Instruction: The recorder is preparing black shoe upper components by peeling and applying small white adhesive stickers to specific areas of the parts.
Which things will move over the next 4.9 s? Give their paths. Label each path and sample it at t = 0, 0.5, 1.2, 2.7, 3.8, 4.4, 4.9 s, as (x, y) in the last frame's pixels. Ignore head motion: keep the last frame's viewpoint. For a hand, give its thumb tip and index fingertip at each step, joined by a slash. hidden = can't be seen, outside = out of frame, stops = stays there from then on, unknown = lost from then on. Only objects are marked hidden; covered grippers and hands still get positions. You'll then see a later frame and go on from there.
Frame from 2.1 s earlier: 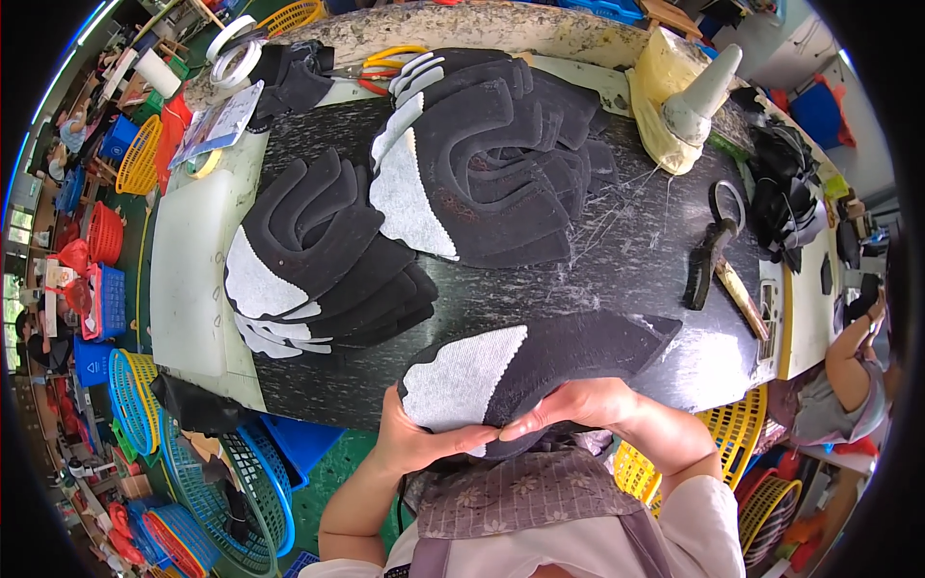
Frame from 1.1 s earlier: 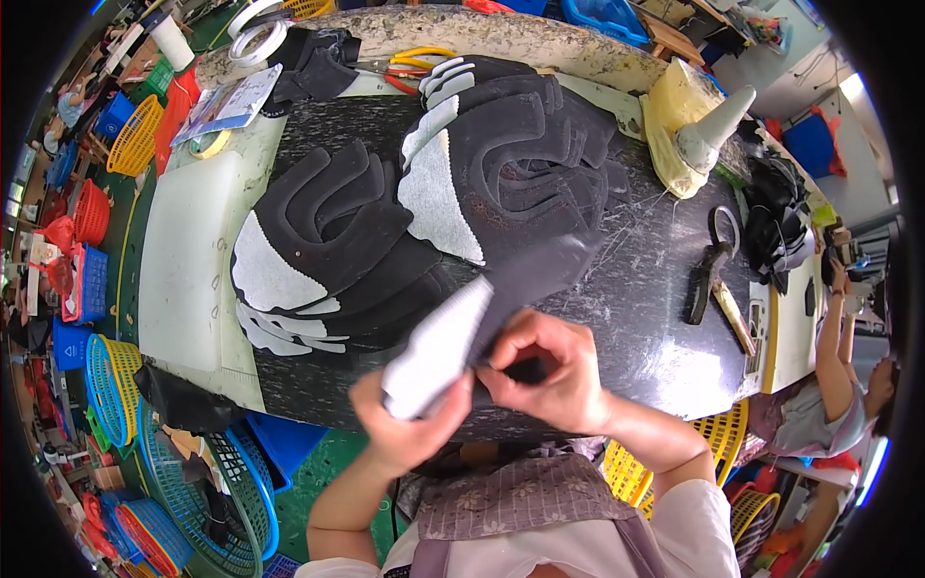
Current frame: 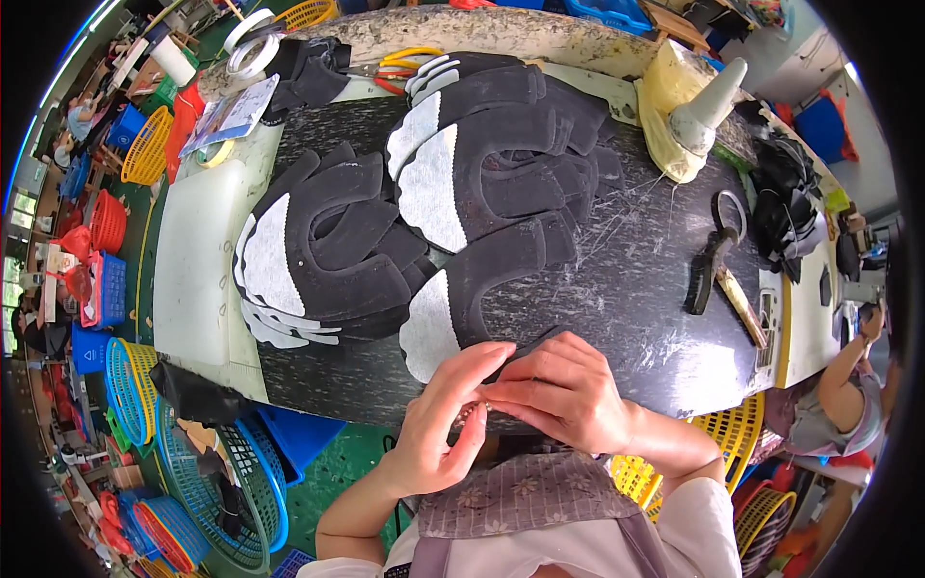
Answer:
black shoe upper with white toe patch: (464, 306) (464, 306) (484, 347) (528, 361) (297, 257) stops
black shoe upper with white toe patch: (467, 179) (467, 179) (467, 179) (467, 179) (465, 178) (496, 307) (511, 300)
small strip of adhesive stickers: (467, 409) (460, 407) hidden hidden hidden hidden (561, 387)
left hand: (480, 408)/(496, 352) (484, 401)/(493, 329) (471, 391)/(448, 366) (506, 414)/(497, 363) (273, 296)/(244, 269) (499, 400)/(512, 331) (549, 396)/(563, 331)
right hand: (508, 414)/(494, 390) (515, 403)/(503, 385) (516, 380)/(514, 369) (531, 407)/(560, 398) (477, 250)/(472, 227) (520, 413)/(516, 393) (571, 403)/(580, 383)

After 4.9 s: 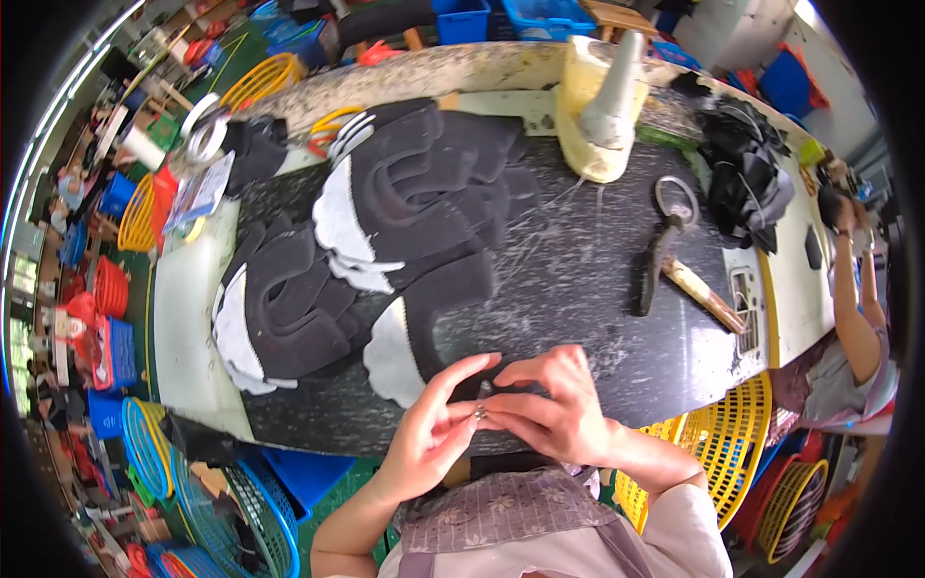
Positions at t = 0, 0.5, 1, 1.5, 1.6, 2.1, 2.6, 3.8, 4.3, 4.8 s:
black shoe upper with white toe patch: (421, 340) (433, 368) (427, 346) (416, 358) (437, 360) (470, 369) (485, 366) (509, 371) (477, 360) (241, 327)
black shoe upper with white toe patch: (366, 199) (366, 199) (366, 199) (366, 199) (366, 199) (366, 199) (366, 199) (366, 199) (366, 199) (374, 239)
left hand: (472, 423)/(475, 361) (426, 423)/(446, 405) (371, 374)/(350, 341) (391, 405)/(386, 383) (414, 409)/(402, 378) (460, 411)/(458, 404) (473, 413)/(471, 406) (485, 420)/(483, 404) (435, 416)/(412, 374) (322, 399)/(309, 353)
right hand: (494, 427)/(494, 408) (481, 428)/(468, 424) (473, 436)/(472, 430) (486, 427)/(482, 418) (501, 422)/(497, 414) (514, 399)/(509, 394) (534, 383)/(516, 388) (508, 414)/(512, 378) (486, 414)/(489, 388) (442, 314)/(431, 295)

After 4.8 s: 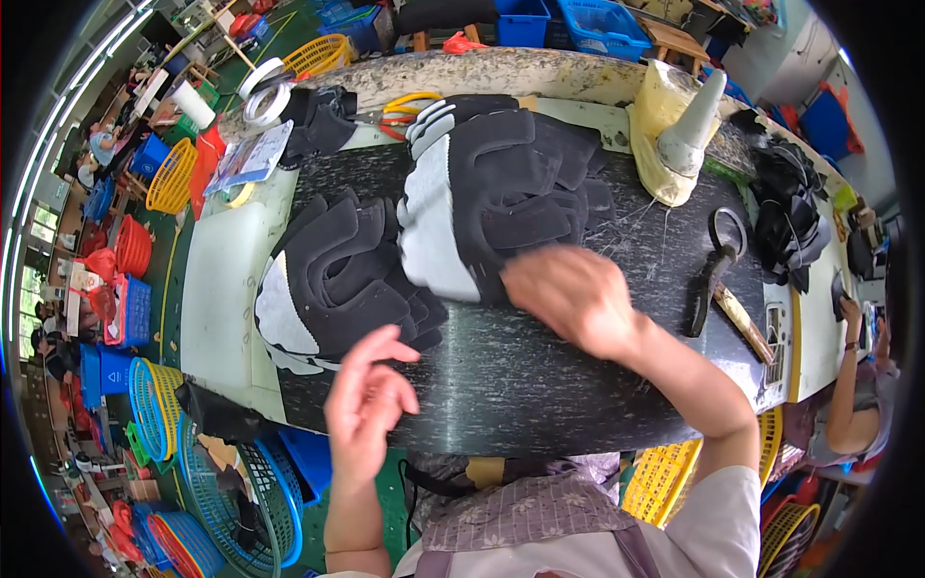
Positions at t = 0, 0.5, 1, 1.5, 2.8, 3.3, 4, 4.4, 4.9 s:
black shoe upper with white toe patch: (465, 220) (507, 319) (503, 325) (502, 326) (516, 388) (493, 347) (516, 312) (507, 301) (350, 284)
left hand: (396, 379)/(388, 328) (541, 434)/(560, 368) (531, 447)/(531, 436) (440, 316)/(436, 302) (507, 425)/(511, 393) (434, 430)/(426, 385) (465, 389)/(455, 339) (467, 383)/(437, 333) (349, 326)/(304, 299)
right hand: (530, 307)/(524, 286) (542, 443)/(541, 425) (555, 440)/(549, 426) (571, 392)/(571, 390) (559, 427)/(560, 414) (539, 413)/(549, 408) (522, 419)/(538, 408) (519, 409)/(530, 402) (540, 366)/(546, 347)

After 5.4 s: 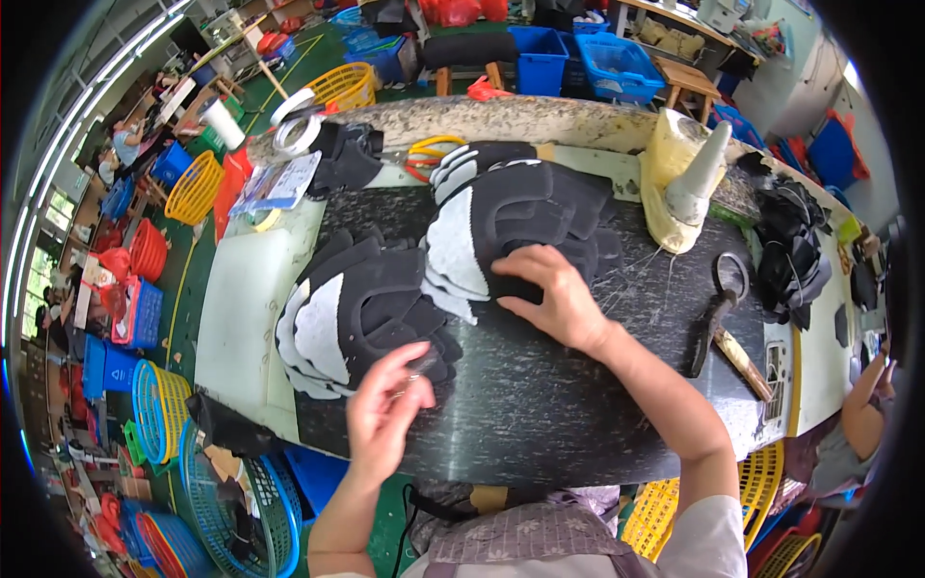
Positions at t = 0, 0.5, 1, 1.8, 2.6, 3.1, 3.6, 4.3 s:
black shoe upper with white toe patch: (486, 234) (508, 352) (508, 352) (542, 387) (553, 407) (550, 420) (526, 406) (510, 392)
small strip of adhesive stickers: (412, 376) (502, 420) hidden hidden hidden hidden hidden hidden
left hand: (417, 387)/(414, 346) (500, 430)/(509, 380) (519, 447)/(543, 404) (518, 421)/(521, 405) (535, 451)/(534, 426) (536, 467)/(531, 421) (517, 449)/(514, 431) (495, 436)/(487, 425)
right hand: (512, 302)/(504, 276) (553, 449)/(553, 431) (556, 451)/(555, 441) (584, 424)/(580, 416) (566, 445)/(587, 435) (562, 465)/(587, 453) (545, 449)/(552, 444) (526, 439)/(522, 432)

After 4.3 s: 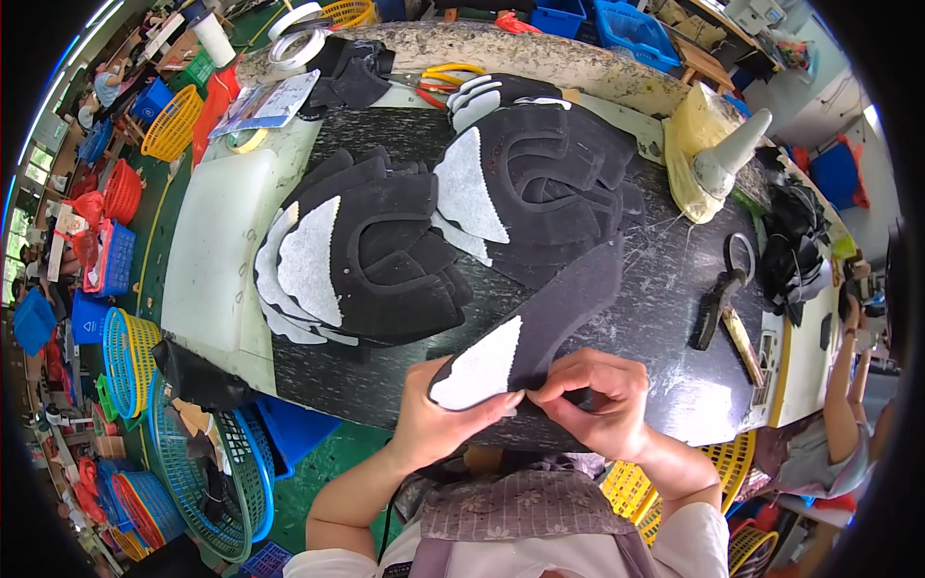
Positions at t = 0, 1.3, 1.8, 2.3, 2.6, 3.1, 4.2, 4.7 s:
black shoe upper with white toe patch: (532, 347) (333, 242) (333, 242) (333, 242) (333, 242) (333, 242) (333, 242) hidden
black shoe upper with white toe patch: (494, 176) (526, 334) (532, 328) (526, 332) (542, 349) (556, 377) (572, 394) (343, 241)
small strip of adhesive stickers: hidden (478, 392) (528, 407) hidden hidden hidden hidden (232, 252)
left hand: (511, 396)/(501, 382) (456, 398)/(464, 340) (523, 420)/(539, 363) (496, 332)/(481, 286) (525, 366)/(508, 344) (534, 406)/(526, 388) (549, 414)/(537, 408) (270, 247)/(261, 237)
right hand: (545, 400)/(546, 394) (547, 429)/(546, 414) (551, 414)/(553, 401) (557, 389)/(558, 383) (555, 397)/(550, 387) (564, 404)/(563, 392) (565, 419)/(593, 411) (502, 265)/(502, 235)

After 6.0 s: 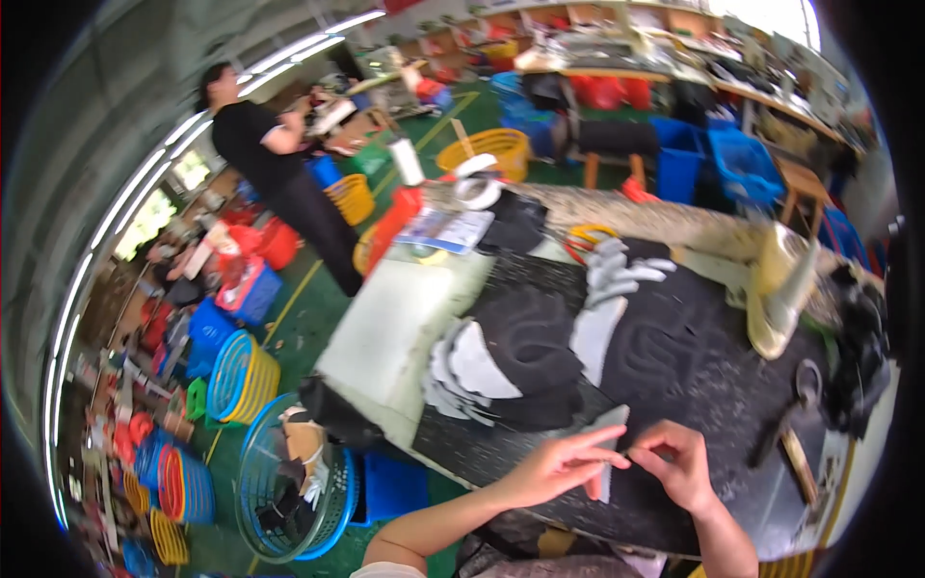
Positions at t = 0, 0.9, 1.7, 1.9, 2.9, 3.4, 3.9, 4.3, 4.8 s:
black shoe upper with white toe patch: (639, 455) (639, 455) (639, 455) (639, 455) (626, 446) (621, 471) (631, 483) (636, 472) (631, 481)
small strip of adhesive stickers: hidden (616, 456) (625, 473) (623, 480) (589, 432) (603, 453) (618, 475) stops
left hand: (598, 472)/(620, 428) (582, 459)/(605, 438) (606, 481)/(618, 470) (604, 490)/(616, 481) (588, 439)/(594, 434) (601, 459)/(611, 455) (605, 474)/(619, 464) (611, 485)/(624, 476) (603, 475)/(615, 462)
right hand: (632, 457)/(633, 454) (634, 459)/(626, 464) (654, 455)/(646, 469) (653, 457)/(643, 471) (651, 489)/(645, 487) (631, 502)/(628, 491) (624, 499)/(631, 488) (629, 495)/(653, 494) (625, 503)/(647, 488)

